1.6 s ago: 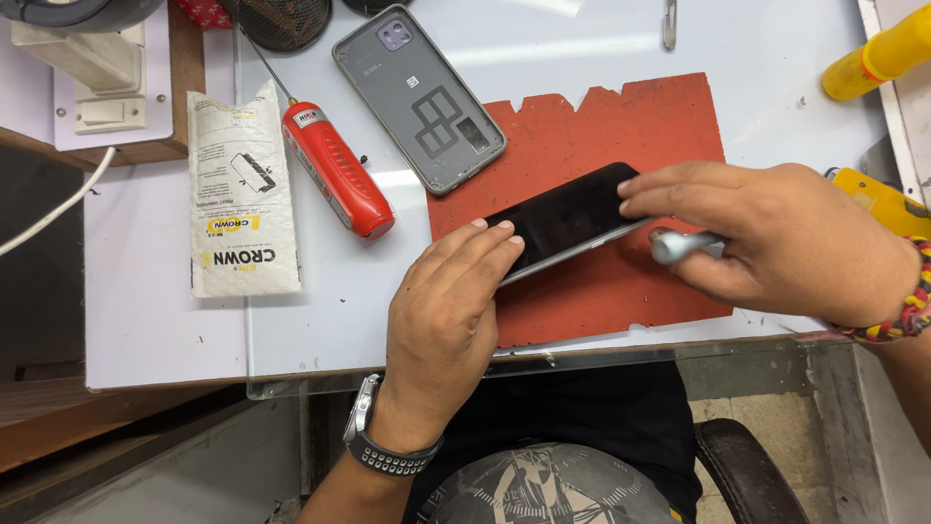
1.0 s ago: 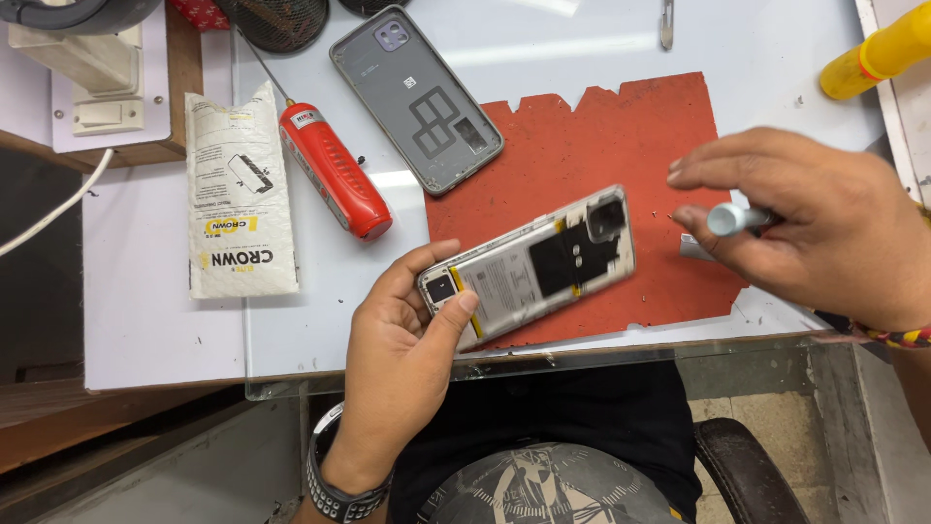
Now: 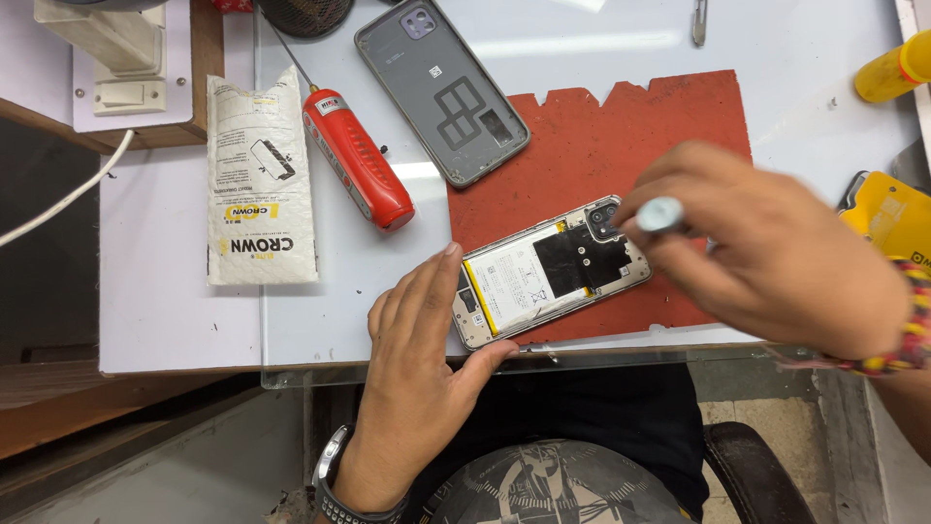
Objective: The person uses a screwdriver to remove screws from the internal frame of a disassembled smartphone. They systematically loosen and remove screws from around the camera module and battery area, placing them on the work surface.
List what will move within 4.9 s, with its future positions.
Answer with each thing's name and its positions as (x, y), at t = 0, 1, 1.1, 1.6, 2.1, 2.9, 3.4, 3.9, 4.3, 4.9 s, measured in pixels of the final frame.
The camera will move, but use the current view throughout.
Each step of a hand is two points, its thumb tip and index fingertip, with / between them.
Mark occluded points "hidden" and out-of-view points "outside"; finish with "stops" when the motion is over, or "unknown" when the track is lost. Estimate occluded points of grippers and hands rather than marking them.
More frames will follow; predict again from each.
gray precision screwdriver: (662, 221) (663, 236) (655, 240) (633, 256) (601, 247) hidden hidden hidden hidden hidden
left hand: (514, 351)/(451, 247) (508, 360)/(460, 264) (511, 360)/(463, 266) (507, 361)/(462, 269) (511, 359)/(469, 266) (517, 359)/(478, 267) (519, 359)/(481, 274) (518, 354)/(483, 270) stops
right hand: (640, 243)/(636, 219) (652, 261)/(648, 203) (661, 270)/(645, 216) (654, 284)/(598, 238) (617, 276)/(577, 218) (595, 271)/(558, 239) (606, 278)/(579, 246) (681, 244)/(668, 208) (613, 286)/(592, 254) (600, 293)/(578, 261)

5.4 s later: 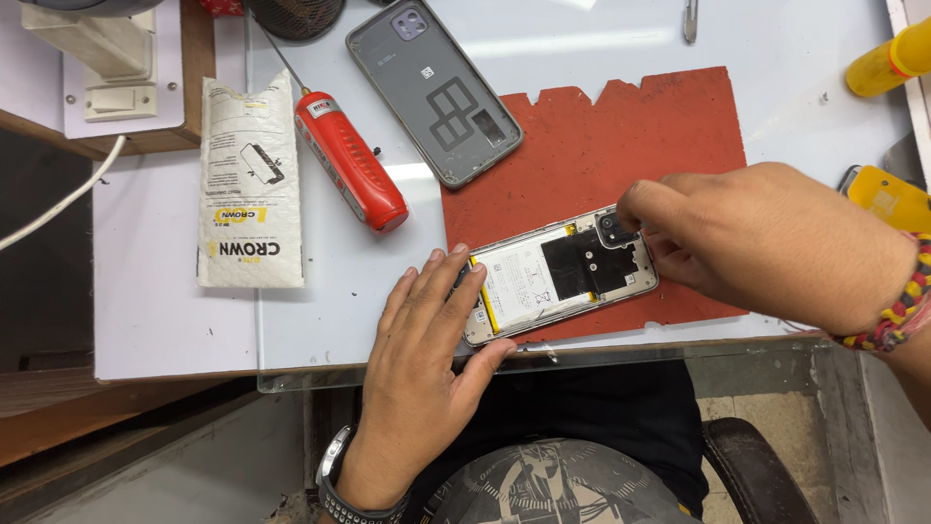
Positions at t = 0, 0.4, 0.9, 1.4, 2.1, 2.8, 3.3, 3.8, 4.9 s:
gray precision screwdriver: hidden hidden hidden hidden hidden (707, 157) (694, 189) (684, 193) hidden
right hand: (655, 255)/(652, 215) (610, 290)/(592, 263) (614, 289)/(580, 260) (606, 279)/(584, 248) (689, 237)/(687, 209) (684, 190)/(689, 153) (662, 206)/(697, 158) (655, 213)/(683, 167) (592, 236)/(558, 189)

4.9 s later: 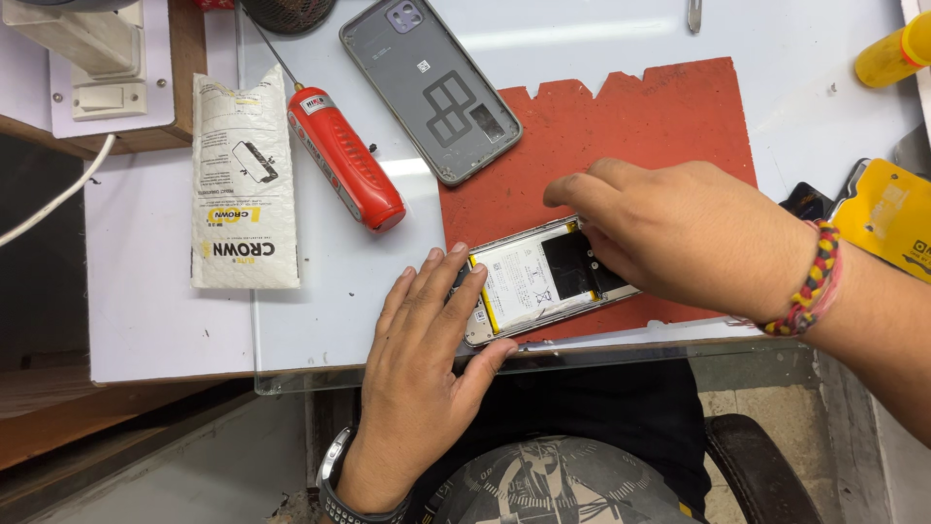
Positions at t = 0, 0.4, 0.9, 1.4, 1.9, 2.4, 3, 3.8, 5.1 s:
right hand: (593, 244)/(557, 194) (583, 251)/(549, 214) (580, 247)/(548, 216) (579, 251)/(554, 224) (586, 250)/(552, 223) (594, 240)/(577, 215) (589, 240)/(577, 219) (580, 232)/(562, 186) (577, 246)/(550, 214)

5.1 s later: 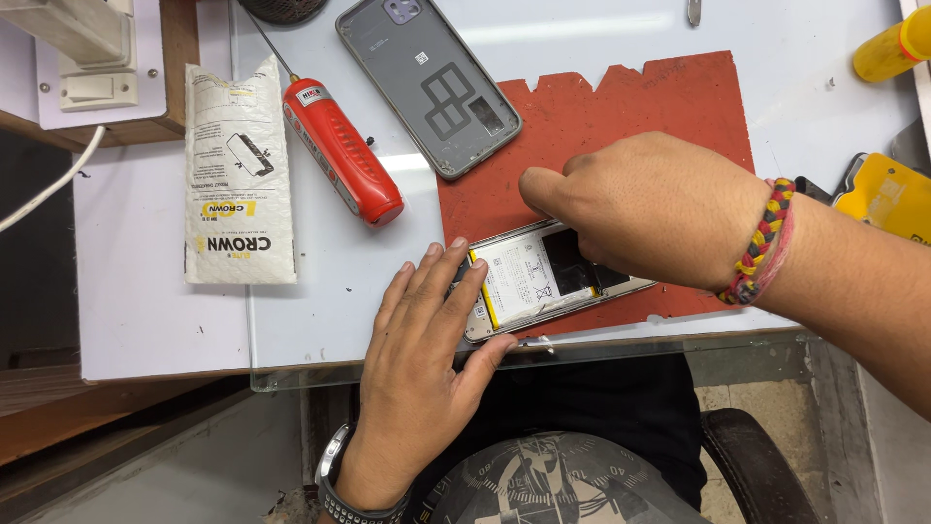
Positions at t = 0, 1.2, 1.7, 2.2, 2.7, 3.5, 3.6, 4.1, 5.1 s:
right hand: (587, 234)/(560, 201) (655, 319)/(636, 301) (629, 330)/(612, 310) (608, 316)/(598, 290) (607, 312)/(595, 287) (610, 311)/(604, 289) (604, 311)/(603, 290) (603, 311)/(594, 289) (731, 242)/(725, 211)

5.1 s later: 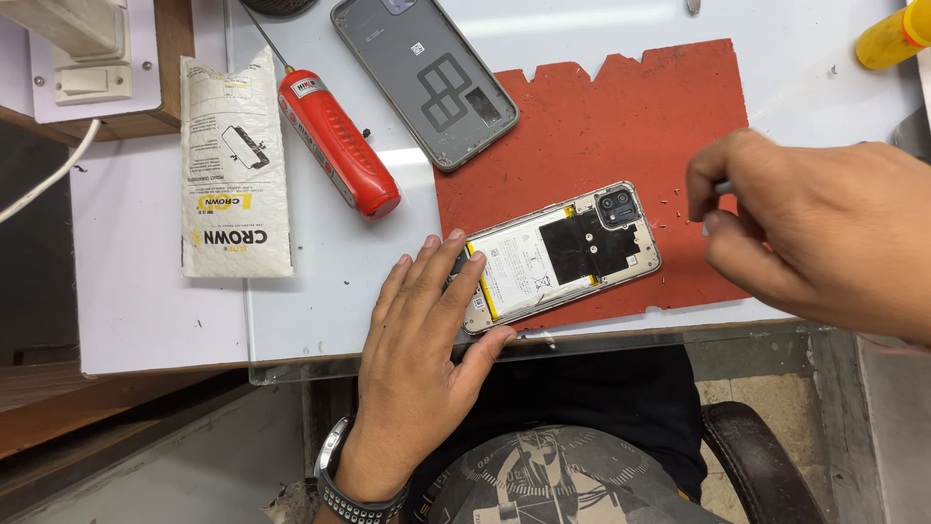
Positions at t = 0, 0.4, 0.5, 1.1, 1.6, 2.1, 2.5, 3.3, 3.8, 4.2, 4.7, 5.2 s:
gray precision screwdriver: (726, 189) hidden hidden hidden hidden hidden hidden hidden hidden (750, 210) (768, 243) (759, 244)
right hand: (726, 225)/(719, 193) (666, 281)/(673, 232) (650, 291)/(658, 249) (643, 275)/(636, 245) (645, 279)/(645, 251) (645, 281)/(647, 244) (656, 285)/(636, 255) (663, 285)/(639, 259) (640, 278)/(638, 245) (728, 220)/(710, 179) (754, 251)/(741, 172) (751, 246)/(780, 224)

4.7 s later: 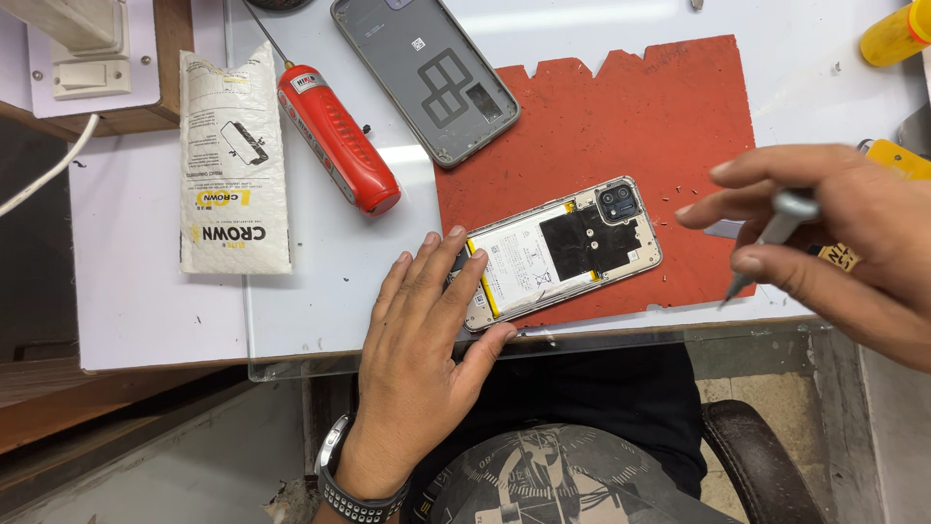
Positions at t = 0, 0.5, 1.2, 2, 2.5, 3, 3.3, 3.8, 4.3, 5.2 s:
gray precision screwdriver: (771, 240) (762, 241) (724, 248) (693, 255) (739, 250) (728, 211) hidden hidden hidden hidden
right hand: (757, 248)/(744, 168) (753, 244)/(783, 221) (713, 269)/(743, 282) (726, 274)/(706, 253) (721, 278)/(705, 225) (727, 230)/(689, 180) (668, 284)/(626, 232) (668, 278)/(626, 241) (636, 278)/(626, 245) (641, 245)/(626, 200)

